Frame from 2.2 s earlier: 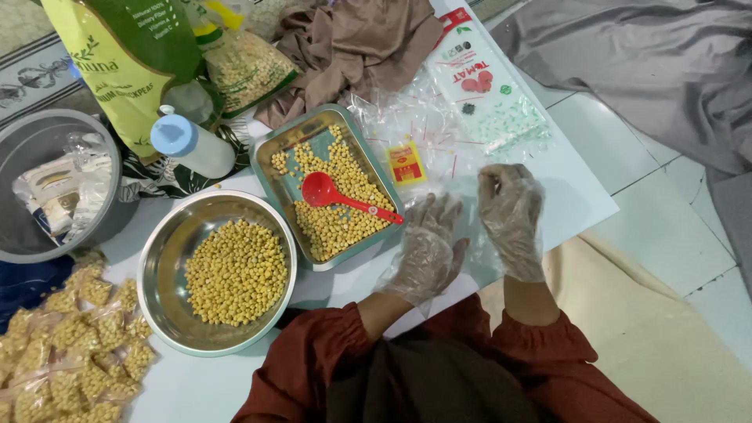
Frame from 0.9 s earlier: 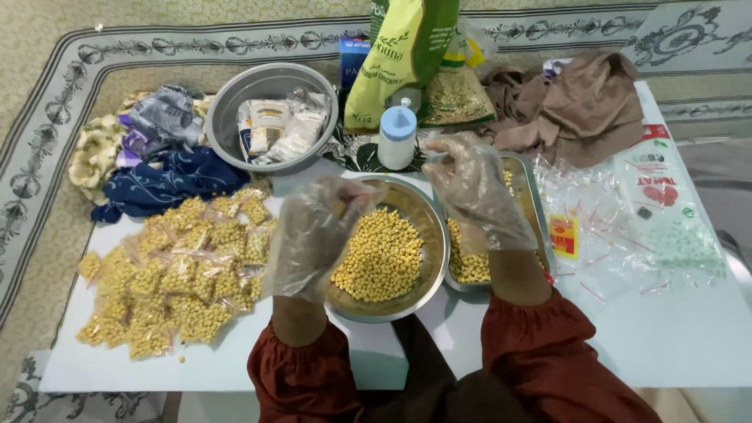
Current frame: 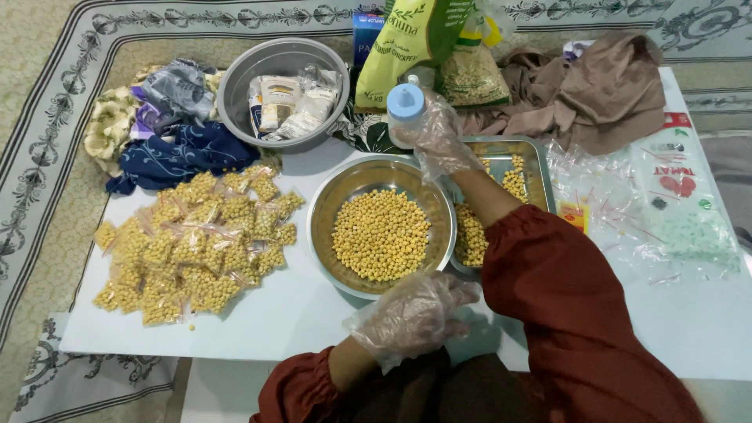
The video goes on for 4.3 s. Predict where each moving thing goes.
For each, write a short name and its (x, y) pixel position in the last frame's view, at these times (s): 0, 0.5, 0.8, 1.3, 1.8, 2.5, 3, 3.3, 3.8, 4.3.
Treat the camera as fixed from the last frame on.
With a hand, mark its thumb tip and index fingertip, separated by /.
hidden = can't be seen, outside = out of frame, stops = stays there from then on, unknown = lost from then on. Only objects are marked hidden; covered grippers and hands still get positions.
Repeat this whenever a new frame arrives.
white squeeze bottle with blue cap: (407, 115) (429, 133) (418, 159) (407, 160) (409, 113) (402, 121) stops
left hand: (467, 327)/(474, 294) (341, 203)/(330, 194) (338, 206)/(327, 196) (335, 206)/(327, 195) (336, 206)/(328, 188) (357, 233)/(347, 218) (365, 226)/(364, 205) (370, 272)/(359, 213) (370, 246)/(377, 222) (373, 238)/(369, 232)
right hand: (394, 131)/(412, 83) (443, 164)/(428, 128) (456, 110)/(414, 119) (435, 124)/(420, 106) (396, 131)/(406, 81) (395, 214)/(400, 172) (387, 213)/(362, 190) (381, 266)/(385, 192) (385, 256)/(385, 207) (372, 216)/(387, 195)

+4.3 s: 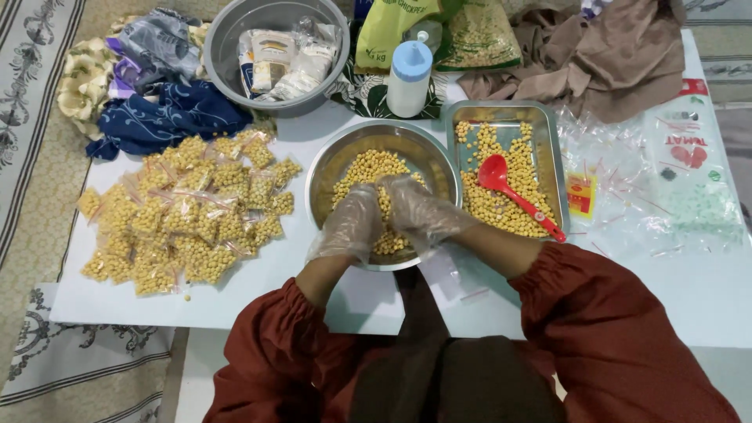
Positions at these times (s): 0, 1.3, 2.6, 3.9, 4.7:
left hand: (373, 206)/(370, 200) (346, 203)/(347, 189) (362, 194)/(362, 182) (367, 182)/(363, 178) (357, 178)/(358, 178)
right hand: (374, 182)/(389, 160) (415, 217)/(406, 182) (394, 196)/(375, 176) (384, 211)/(364, 166) (383, 188)/(370, 153)

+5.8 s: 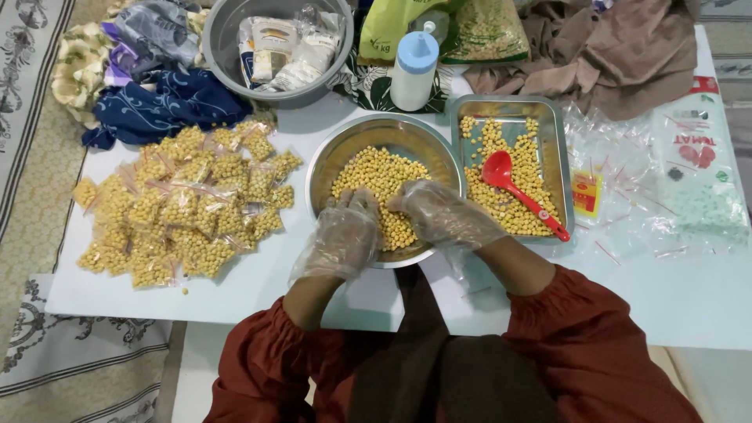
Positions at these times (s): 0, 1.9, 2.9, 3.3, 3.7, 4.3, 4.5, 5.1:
small clear zip bag: (476, 282) (465, 284) (421, 141) (406, 128) (405, 129) (402, 129) (397, 126) (388, 121)
left hand: (374, 235)/(373, 198) (495, 369)/(507, 359) (360, 109)/(360, 78) (387, 112)/(391, 105) (381, 113)/(389, 113) (372, 102)/(383, 111) (367, 103)/(376, 114) (367, 94)/(378, 114)
right hand: (386, 199)/(401, 213) (503, 278)/(499, 269) (454, 101)/(447, 118) (434, 90)/(426, 101) (430, 90)/(424, 98) (428, 91)/(422, 93) (434, 87)/(443, 68) (395, 120)/(392, 113)

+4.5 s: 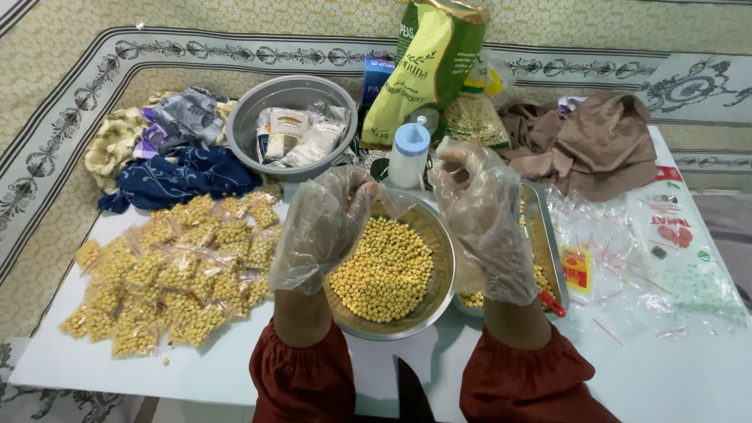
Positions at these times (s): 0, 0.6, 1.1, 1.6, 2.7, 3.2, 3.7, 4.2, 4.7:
small clear zip bag: (396, 203) (389, 199) (391, 201) (393, 211) (395, 172) (396, 181) (403, 167) (402, 167) (404, 177)
left hand: (370, 183)/(377, 193) (370, 176)/(379, 192) (377, 172)/(377, 174) (388, 188)/(388, 189) (390, 184)/(394, 195) (397, 191)/(397, 198) (396, 180)/(403, 183) (391, 184)/(400, 185) (396, 186)/(404, 196)
right hand: (428, 172)/(436, 157) (395, 198)/(391, 192) (405, 193)/(396, 190) (405, 201)/(401, 192) (403, 190)/(402, 186) (420, 193)/(412, 193) (409, 189)/(404, 189) (407, 189)/(409, 184) (410, 192)/(416, 193)

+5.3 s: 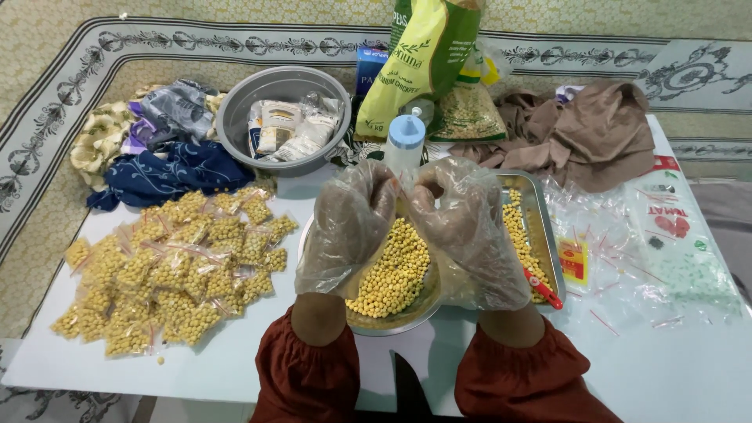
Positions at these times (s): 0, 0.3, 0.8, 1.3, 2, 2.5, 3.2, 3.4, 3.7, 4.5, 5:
small clear zip bag: (402, 180) (401, 171) (403, 173) (399, 196) (411, 194) (406, 194) (395, 199) (394, 200) (398, 201) (403, 194) (394, 195)
left hand: (386, 171)/(395, 182) (391, 177)/(396, 182) (391, 183)/(395, 190) (383, 190)/(390, 192) (398, 182)/(406, 172) (387, 175)/(393, 164) (381, 184)/(382, 154) (384, 187)/(385, 156) (387, 194)/(390, 162) (393, 188)/(396, 187) (380, 186)/(390, 186)
right hand: (412, 186)/(411, 186) (415, 189)/(410, 195) (426, 172)/(420, 167) (411, 183)/(408, 181) (430, 172)/(426, 158) (434, 173)/(430, 163) (393, 210)/(406, 167) (381, 219)/(392, 175) (400, 187)/(407, 175) (402, 188)/(399, 179) (414, 203)/(414, 201)

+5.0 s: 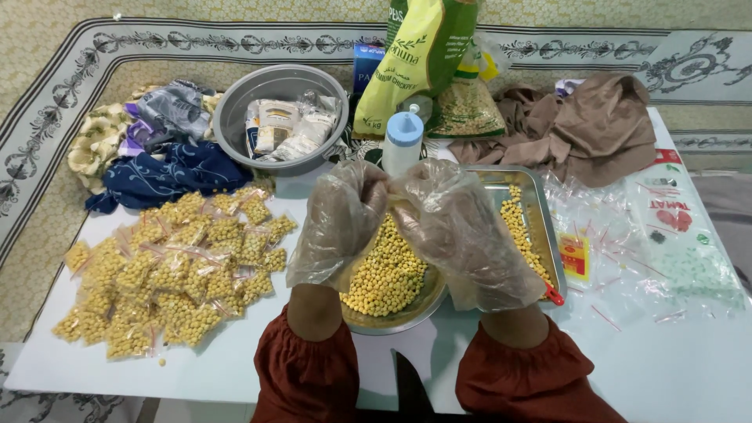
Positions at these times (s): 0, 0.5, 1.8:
left hand: (378, 181)/(388, 181) (418, 197)/(389, 142) (396, 218)/(392, 199)
right hand: (412, 198)/(413, 196) (407, 181)/(407, 180) (405, 180)/(396, 169)

